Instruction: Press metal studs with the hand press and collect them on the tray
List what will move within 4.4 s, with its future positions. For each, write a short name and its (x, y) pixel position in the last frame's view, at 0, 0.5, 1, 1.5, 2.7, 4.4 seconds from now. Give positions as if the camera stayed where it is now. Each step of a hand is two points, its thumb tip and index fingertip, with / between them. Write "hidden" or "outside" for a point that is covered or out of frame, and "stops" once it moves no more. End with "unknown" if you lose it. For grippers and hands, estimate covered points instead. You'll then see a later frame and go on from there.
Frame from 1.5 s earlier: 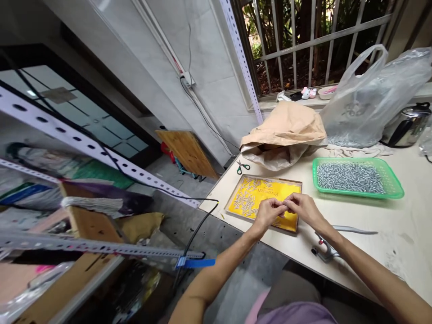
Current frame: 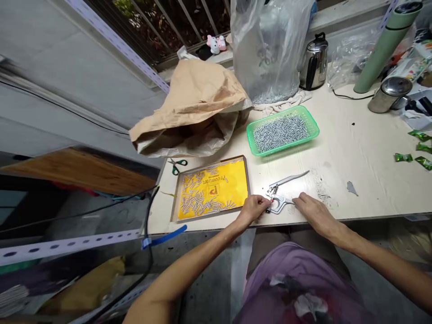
silver hand press pliers: (282, 195) (283, 195) (282, 196) (283, 198) (297, 194) (279, 189)
left hand: (271, 201)/(268, 208) (272, 204)/(265, 211) (270, 207)/(267, 210) (273, 211)/(267, 213) (297, 200)/(297, 194) (297, 210)/(309, 199)
right hand: (301, 205)/(295, 208) (304, 203)/(296, 208) (303, 202)/(296, 206) (296, 208)/(290, 180) (305, 196)/(303, 194) (260, 199)/(262, 202)

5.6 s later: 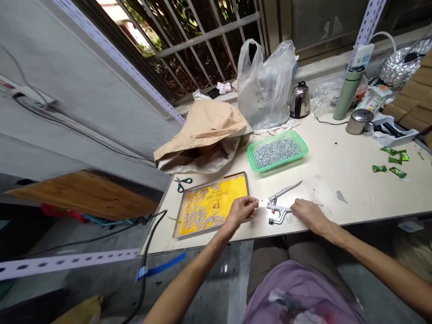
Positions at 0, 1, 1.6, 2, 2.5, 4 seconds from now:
left hand: (258, 202)/(257, 204) (284, 220)/(277, 224) (283, 218)/(276, 222) (285, 216)/(275, 223) (282, 212)/(279, 214) (276, 214)/(273, 217)
right hand: (295, 210)/(294, 214) (299, 213)/(297, 209) (301, 208)/(291, 186) (304, 209)/(297, 193) (304, 207)/(300, 198) (297, 205)/(299, 209)

